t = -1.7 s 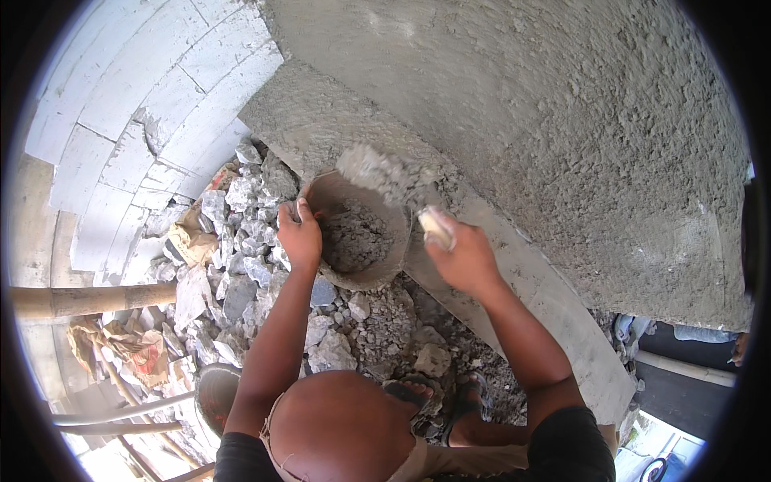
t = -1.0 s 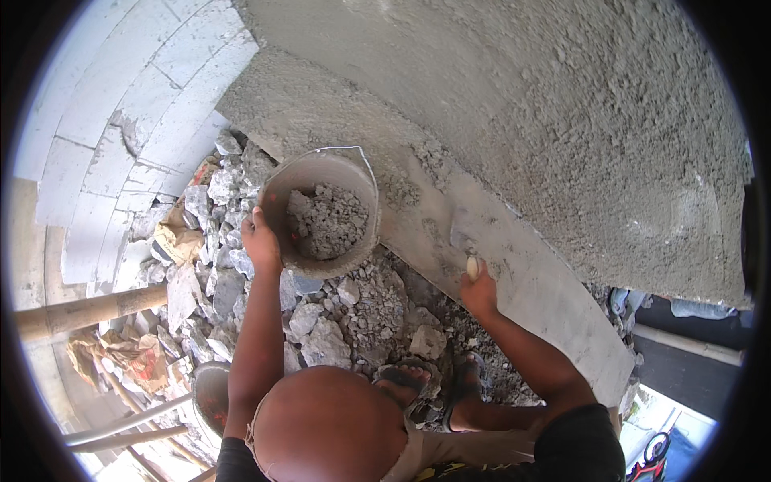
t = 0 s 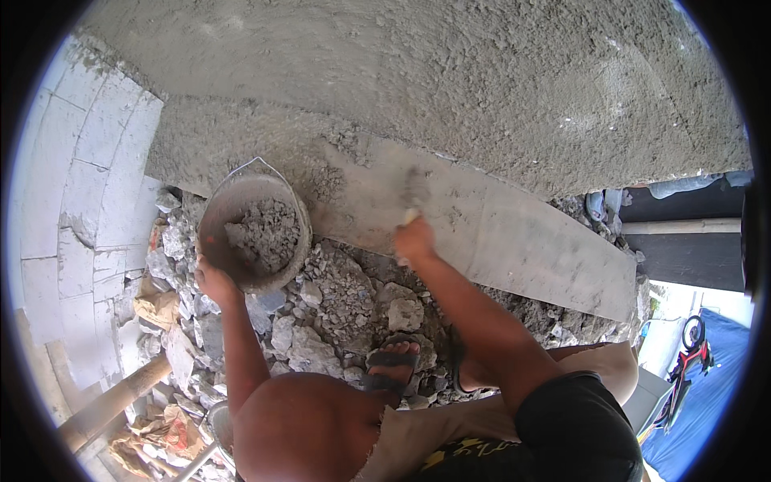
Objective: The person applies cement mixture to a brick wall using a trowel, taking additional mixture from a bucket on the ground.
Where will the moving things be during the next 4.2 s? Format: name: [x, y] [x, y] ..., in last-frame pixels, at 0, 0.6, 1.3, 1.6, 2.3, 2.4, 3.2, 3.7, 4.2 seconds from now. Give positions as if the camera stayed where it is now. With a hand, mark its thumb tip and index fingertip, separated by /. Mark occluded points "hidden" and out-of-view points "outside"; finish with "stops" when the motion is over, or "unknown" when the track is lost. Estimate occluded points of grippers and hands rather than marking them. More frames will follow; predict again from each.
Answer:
mortar-filled bucket with wire handle: [254, 233] [263, 229] [276, 227] [273, 230] [187, 375] [190, 374] [178, 355] [173, 359] [166, 350]
steel trowel with pale wooden handle: [414, 198] [389, 178] [404, 194] [423, 194] [406, 185] [395, 182] [408, 105] [345, 152] [329, 208]
left hand: [200, 255]/[209, 251] [207, 252]/[218, 248] [286, 156]/[271, 137] [290, 162]/[267, 148] [137, 311]/[149, 361] [133, 312]/[152, 359] [153, 335]/[165, 356] [157, 347]/[172, 361] [159, 351]/[173, 371]
right hand: [398, 228]/[413, 216] [395, 214]/[400, 196] [423, 233]/[430, 200] [440, 235]/[444, 204] [430, 227]/[428, 200] [425, 218]/[420, 191] [486, 119]/[457, 82] [394, 133]/[382, 114] [354, 215]/[347, 198]

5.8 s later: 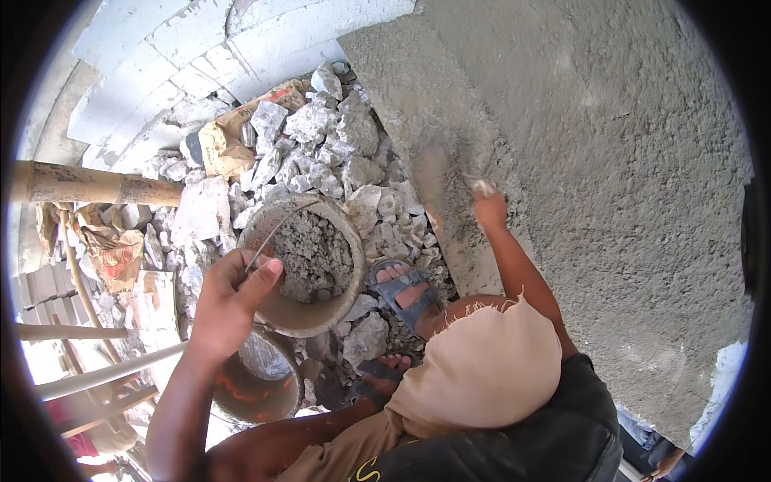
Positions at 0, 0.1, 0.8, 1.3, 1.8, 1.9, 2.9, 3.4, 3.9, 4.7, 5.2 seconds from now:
mortar-filled bucket with wire handle: [301, 264] [299, 263] [299, 257] [308, 255] [310, 259] [310, 258] [318, 257] [313, 254] [318, 252] [321, 253] [313, 251]
steel trowel with pale wooden handle: [467, 171] [498, 180] [464, 203] [512, 220] [474, 205] [478, 186] [466, 242] [439, 233] [468, 269] [500, 207] [506, 206]
left hand: [276, 262]/[270, 278] [275, 261]/[270, 275] [272, 263]/[268, 269] [272, 263]/[266, 267] [275, 266]/[270, 269] [276, 268]/[269, 269] [280, 272]/[272, 268] [279, 271]/[270, 267] [282, 270]/[272, 266] [281, 268]/[272, 262] [266, 248]/[265, 261]
right hand: [476, 189]/[481, 184] [489, 205]/[493, 199] [479, 228]/[487, 215] [516, 246]/[521, 239] [484, 224]/[492, 216] [484, 205]/[494, 199] [480, 267]/[487, 256] [465, 255]/[470, 248] [484, 286]/[488, 274] [506, 222]/[516, 221] [513, 226]/[522, 221]

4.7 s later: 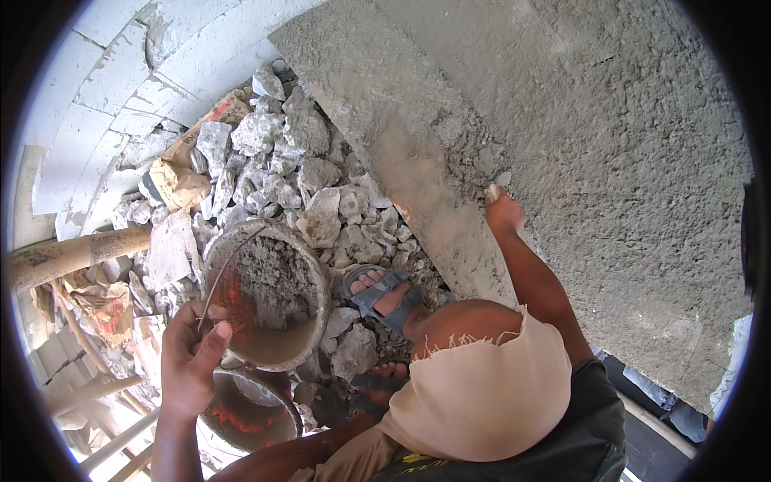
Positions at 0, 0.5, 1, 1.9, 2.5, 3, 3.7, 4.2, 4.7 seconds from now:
mortar-filled bucket with wire handle: [266, 294] [257, 295] [244, 304] [229, 315] [257, 299] [257, 295] [238, 304] [235, 311] [244, 303]
steel trowel with pale wooden handle: [479, 178] [486, 176] [475, 168] [387, 187] [472, 176] [469, 149] [455, 143] [267, 276] [429, 194]
left hand: [225, 324]/[220, 315] [206, 305]/[213, 316] [207, 304]/[215, 319] [204, 293]/[216, 318] [218, 310]/[225, 325] [222, 311]/[226, 323] [219, 301]/[227, 317] [179, 279]/[217, 299] [190, 290]/[225, 309]
right hand: [489, 194]/[500, 190] [496, 198]/[506, 190] [490, 200]/[502, 191] [441, 225]/[437, 197] [479, 204]/[488, 195] [481, 172]/[491, 169] [494, 178]/[505, 157] [350, 276]/[318, 254] [454, 221]/[459, 209]

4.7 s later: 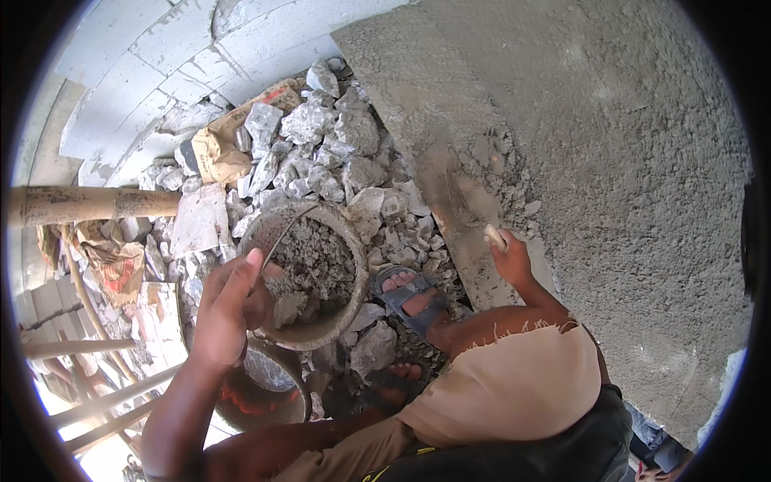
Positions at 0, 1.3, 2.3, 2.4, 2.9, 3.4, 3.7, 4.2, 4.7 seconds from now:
mortar-filled bucket with wire handle: [302, 275] [313, 266] [318, 263] [317, 264] [313, 269] [280, 285] [280, 290] [302, 282] [322, 275]
steel trowel with pale wooden handle: [470, 211] [454, 152] [521, 197] [520, 192] [527, 176] [387, 244] [324, 262] [348, 258] [423, 202]
left hand: [250, 250]/[277, 278] [258, 261]/[280, 283] [255, 264]/[277, 283] [257, 268]/[277, 284] [261, 262]/[282, 284] [260, 248]/[267, 286] [259, 252]/[267, 292] [272, 244]/[285, 280] [250, 239]/[268, 272]
right hand: [489, 239]/[494, 229] [474, 179]/[481, 175] [521, 217]/[531, 210] [522, 211]/[533, 205] [537, 209]/[549, 199] [465, 249]/[455, 218] [401, 266]/[375, 251] [427, 266]/[401, 250] [460, 255]/[464, 234]

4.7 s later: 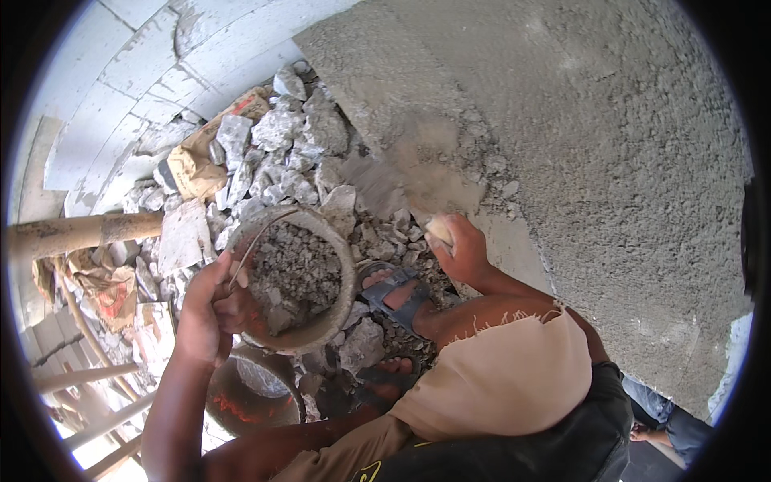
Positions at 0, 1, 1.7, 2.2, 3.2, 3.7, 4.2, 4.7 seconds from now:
mortar-filled bucket with wire handle: [289, 278] [290, 276] [278, 281] [267, 289] [296, 273] [296, 275] [296, 276] [304, 272]
steel trowel with pale wooden handle: [392, 196] [504, 195] [478, 158] [307, 266] [478, 176] [484, 196] [487, 189] [500, 223]
right hand: [435, 244]/[435, 224] [506, 210]/[517, 207] [506, 192]/[520, 181] [389, 263]/[369, 251] [477, 199]/[475, 202] [486, 209]/[478, 214] [487, 203]/[476, 208] [503, 248]/[513, 241]

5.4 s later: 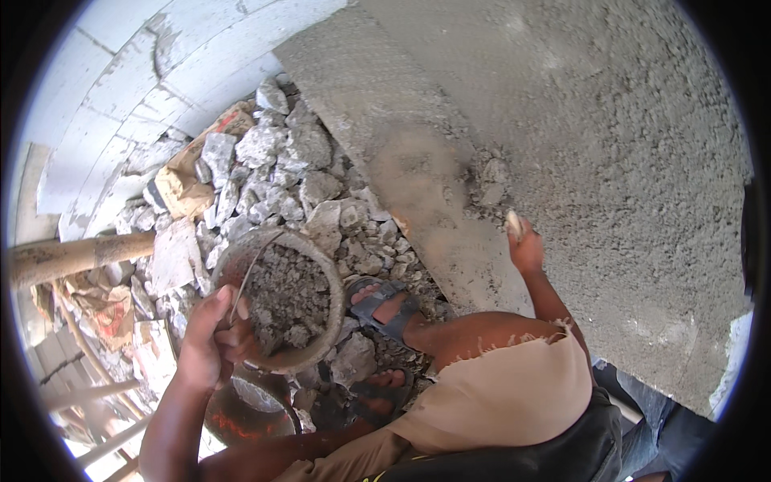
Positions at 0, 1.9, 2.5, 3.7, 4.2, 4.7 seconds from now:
mortar-filled bucket with wire handle: [277, 300] [286, 301] [288, 300] stops
steel trowel with pale wooden handle: [498, 199] [418, 169] [475, 200] [480, 229] [469, 245] [446, 260]
left hand: [219, 285]/[240, 314] [203, 273]/[238, 306] [206, 276]/[240, 306] [203, 277]/[237, 307] [209, 278]/[244, 308] [215, 280]/[250, 310]
right hand: [511, 227]/[519, 222] [436, 188]/[433, 192] [478, 222]/[474, 224] [490, 261]/[489, 261] [480, 275]/[479, 272] [472, 283]/[471, 282]

